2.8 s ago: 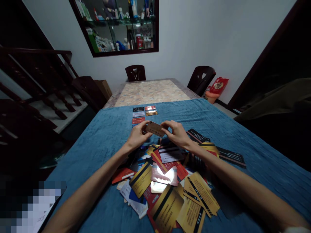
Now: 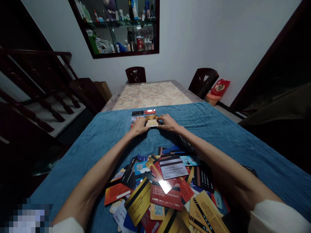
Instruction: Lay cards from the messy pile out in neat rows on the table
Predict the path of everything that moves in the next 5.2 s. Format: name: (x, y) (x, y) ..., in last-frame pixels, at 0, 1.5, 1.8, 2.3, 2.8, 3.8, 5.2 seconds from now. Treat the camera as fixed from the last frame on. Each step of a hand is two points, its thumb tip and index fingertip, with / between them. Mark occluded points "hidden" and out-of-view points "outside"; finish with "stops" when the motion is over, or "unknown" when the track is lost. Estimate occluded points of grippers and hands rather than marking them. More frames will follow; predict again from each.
black card with white text: hidden hidden hidden hidden (182, 139) (175, 137) (166, 140)
left hand: (148, 128)/(148, 124) (149, 126)/(149, 127) (149, 126)/(149, 127) (149, 126)/(150, 126) (159, 131)/(164, 127) (168, 141)/(176, 137) (160, 139)/(160, 143)
right hand: (158, 126)/(158, 124) (157, 126)/(158, 124) (157, 126)/(157, 124) (163, 125)/(161, 121) (180, 130)/(178, 128) (176, 141)/(171, 136) (173, 137)/(170, 139)

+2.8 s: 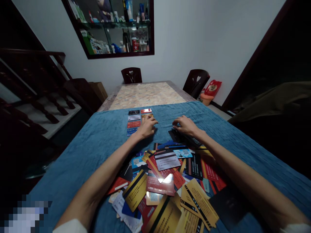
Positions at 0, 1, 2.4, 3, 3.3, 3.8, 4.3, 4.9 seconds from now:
black card with white text: (176, 135) (170, 134) (161, 137) (161, 133) (162, 133) (162, 132) (162, 131) (160, 130)
left hand: (154, 128)/(159, 125) (163, 137)/(170, 134) (155, 135)/(155, 140) (154, 132)/(156, 135) (154, 132)/(158, 133) (152, 132)/(158, 133) (152, 130)/(157, 131) (152, 131)/(156, 127)
right hand: (174, 127)/(172, 126) (171, 138)/(166, 133) (167, 134)/(165, 135) (170, 131)/(165, 130) (170, 131)/(164, 129) (170, 131)/(163, 127) (168, 135)/(163, 127) (166, 135)/(162, 125)

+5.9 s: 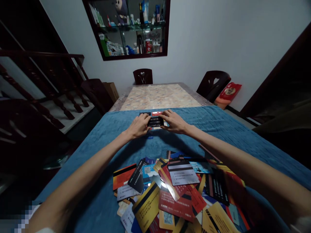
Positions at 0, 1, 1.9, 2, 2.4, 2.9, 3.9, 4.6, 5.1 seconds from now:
black card with white text: (155, 122) (144, 113) stops
left hand: (149, 127)/(152, 120) (140, 117)/(142, 115) (140, 118)/(143, 116) (140, 118)/(143, 116) (139, 117)/(143, 117) (139, 117)/(142, 115) (160, 141)/(162, 139) (174, 165)/(172, 164) (183, 195)/(175, 174)
right hand: (161, 127)/(158, 117) (149, 116)/(147, 113) (151, 116)/(149, 115) (151, 116)/(149, 115) (152, 117)/(149, 116) (154, 116)/(150, 114) (171, 144)/(166, 142) (186, 180)/(179, 165) (191, 183)/(181, 166)

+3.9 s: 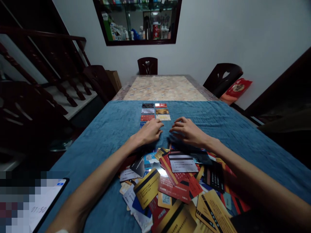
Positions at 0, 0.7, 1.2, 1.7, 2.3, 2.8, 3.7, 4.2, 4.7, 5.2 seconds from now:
silver-white card with black stripe: (183, 163) (183, 163) (181, 164) (180, 159) (178, 148) (178, 144) (176, 135) (176, 134) stops
left hand: (162, 131)/(165, 130) (175, 154)/(173, 153) (181, 181)/(175, 162) (178, 167)/(173, 163) (168, 152)/(170, 158) (165, 148)/(169, 153) (175, 137)/(177, 135) (171, 133)/(175, 132) (166, 133)/(170, 133) (165, 133)/(169, 132)
right hand: (173, 135)/(168, 133) (186, 168)/(180, 155) (190, 171)/(181, 156) (186, 164)/(179, 158) (192, 152)/(187, 156) (189, 146)/(187, 148) (182, 134)/(178, 135) (182, 137)/(180, 136) (183, 133)/(178, 133) (180, 135)/(177, 129)

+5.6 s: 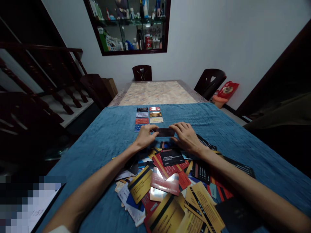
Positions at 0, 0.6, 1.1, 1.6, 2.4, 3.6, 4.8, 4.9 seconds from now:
silver-white card with black stripe: (166, 132) (165, 131) (163, 128) (153, 120) (143, 113) stops
left hand: (157, 133)/(160, 132) (157, 133)/(161, 128) (156, 133)/(160, 123) (148, 127)/(152, 117) (138, 117)/(140, 114) (138, 118)/(139, 117) stops
right hand: (171, 135)/(169, 128) (173, 135)/(169, 127) (171, 132)/(167, 123) (160, 126)/(156, 116) (147, 116)/(147, 113) stops

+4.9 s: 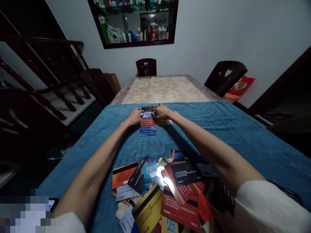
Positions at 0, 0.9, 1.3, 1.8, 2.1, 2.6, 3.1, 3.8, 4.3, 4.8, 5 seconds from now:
black card with three lines of text: (186, 173) (186, 173) (186, 173) (187, 173) (186, 173) (186, 172) (186, 166) (183, 155) (182, 152) (180, 145) (178, 144)
left hand: (141, 119)/(145, 115) (160, 140)/(168, 137) (172, 159)/(178, 157) (180, 179)/(179, 173) (183, 185)/(177, 173) (181, 182)/(178, 175) (179, 171)/(178, 176) (173, 156)/(174, 161) (171, 154)/(173, 159) (168, 151)/(176, 152) (167, 150)/(175, 149)
right hand: (154, 118)/(152, 113) (179, 152)/(173, 148) (193, 176)/(184, 165) (193, 176)/(184, 164) (194, 183)/(183, 164) (196, 179)/(183, 166) (193, 172)/(187, 168) (194, 160)/(193, 162) (193, 155)/(190, 156) (190, 143)/(186, 143) (187, 141)/(183, 140)

